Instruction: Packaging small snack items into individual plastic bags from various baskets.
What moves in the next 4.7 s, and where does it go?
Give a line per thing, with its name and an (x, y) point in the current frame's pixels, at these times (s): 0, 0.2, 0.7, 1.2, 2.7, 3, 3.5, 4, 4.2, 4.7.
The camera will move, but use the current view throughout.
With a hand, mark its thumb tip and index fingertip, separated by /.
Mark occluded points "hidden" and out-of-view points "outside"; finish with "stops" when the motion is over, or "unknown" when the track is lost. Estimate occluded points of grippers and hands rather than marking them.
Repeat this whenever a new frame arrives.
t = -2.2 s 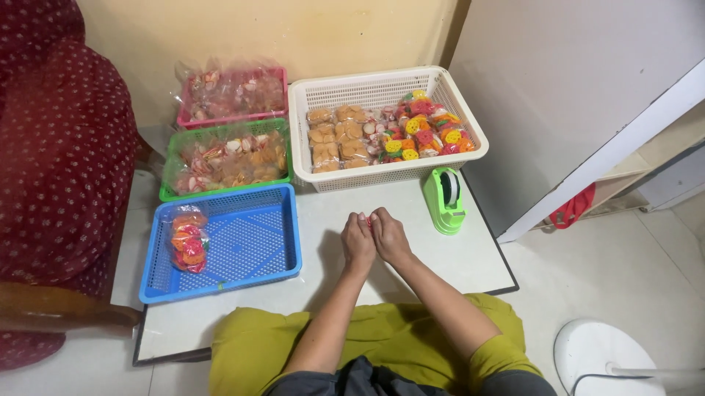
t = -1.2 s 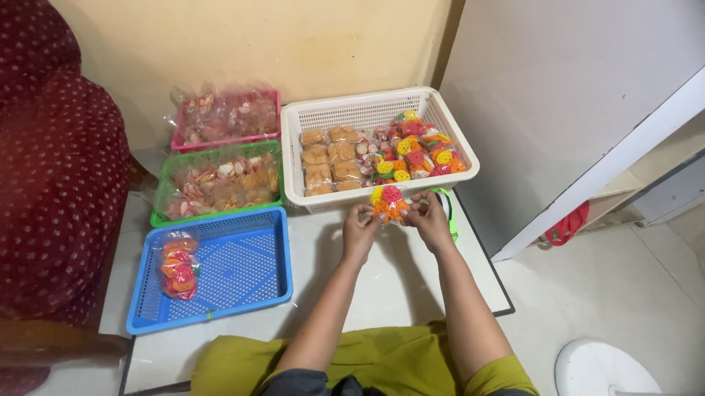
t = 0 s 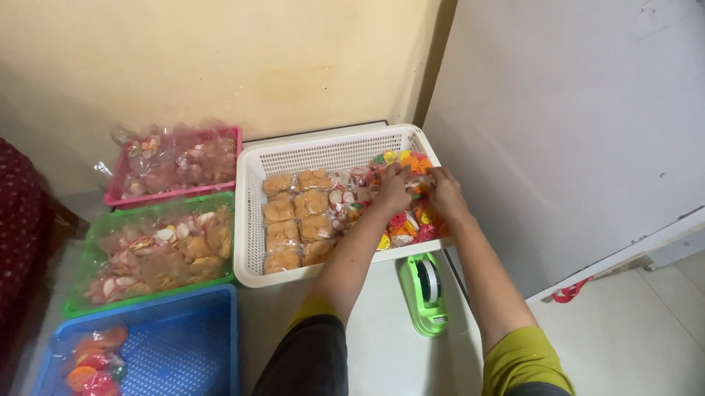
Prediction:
clear bag of red and orange wheel snacks: (93, 379) (93, 379) (93, 379) (93, 379) (127, 351) (152, 343) (286, 321) (338, 321) stops
left hand: (410, 191)/(410, 169) (401, 188)/(408, 177) (386, 217)/(390, 205) (228, 257)/(231, 246) (105, 348)/(106, 343) (139, 328)/(134, 323) (280, 294)/(270, 290) (329, 304)/(330, 295) (341, 326)/(332, 295) (337, 316)/(329, 295)
right hand: (432, 186)/(428, 172) (419, 185)/(423, 182) (413, 211)/(410, 206) (330, 248)/(326, 238) (127, 351)/(120, 345) (148, 335)/(147, 324) (292, 310)/(302, 297) (353, 303)/(350, 301) stops

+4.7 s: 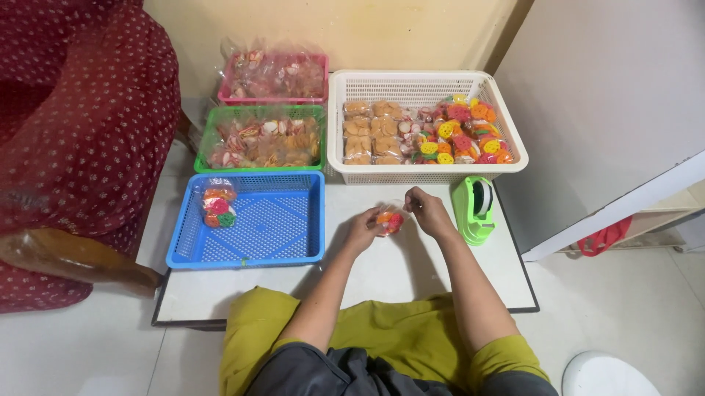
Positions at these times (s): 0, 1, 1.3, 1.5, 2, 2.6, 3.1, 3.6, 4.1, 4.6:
left hand: (387, 225)/(381, 210) (374, 213)/(375, 211) (372, 213)/(371, 212) (371, 211)/(369, 212) (369, 210)/(366, 210) (364, 209)/(366, 213) (373, 215)/(370, 216) (370, 210)/(370, 211) (367, 220)/(368, 222) (370, 224)/(371, 227)
right hand: (410, 206)/(406, 202) (403, 210)/(401, 205) (397, 214)/(399, 201) (396, 217)/(397, 210) (395, 212)/(396, 212) (393, 212)/(393, 216) (397, 212)/(395, 216) (401, 201)/(396, 205) (398, 212)/(396, 218) (402, 217)/(399, 222)

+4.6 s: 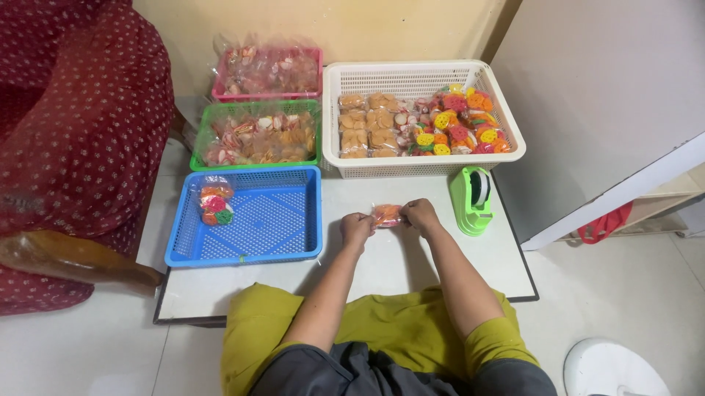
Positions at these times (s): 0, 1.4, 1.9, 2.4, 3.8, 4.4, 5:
left hand: (371, 219)/(372, 222) (378, 215)/(369, 206) (382, 219)/(383, 215) (385, 221)/(385, 216) stops
right hand: (403, 212)/(400, 217) (409, 211)/(409, 205) (412, 211)/(412, 207) (417, 211)/(415, 206) (398, 211)/(394, 208) stops

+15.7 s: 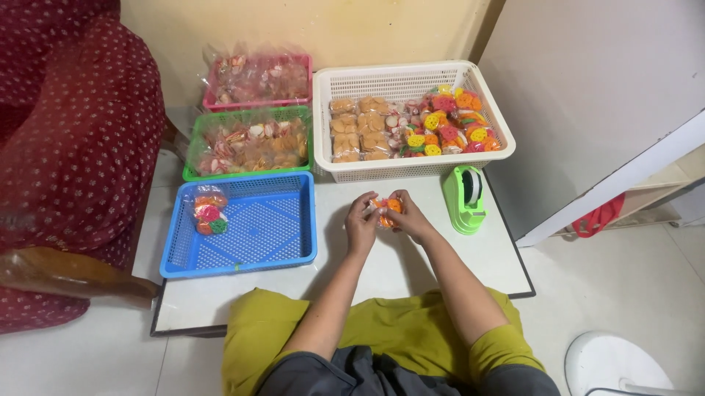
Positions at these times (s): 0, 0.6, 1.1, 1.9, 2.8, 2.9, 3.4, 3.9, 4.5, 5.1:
clear bag of red and orange wheel snacks: (388, 212) (394, 221) (395, 219) (402, 220) (407, 224) (408, 224) (407, 225) (407, 225) (404, 231) (403, 232)
left hand: (383, 210)/(377, 197) (389, 216)/(387, 206) (387, 217)/(394, 205) (394, 218)/(400, 208) (398, 223)/(404, 212) (398, 223)/(405, 212) (398, 224)/(404, 212) (400, 222)/(406, 210) (396, 228)/(409, 207) (397, 229)/(409, 209)
right hand: (381, 208)/(390, 200) (389, 207)/(393, 203) (393, 207)/(400, 205) (484, 195)/(488, 195) (481, 213)/(482, 218) (481, 215)/(485, 222) (485, 221)/(485, 222) (453, 217)/(452, 213) (402, 224)/(410, 176) (403, 221)/(411, 180)

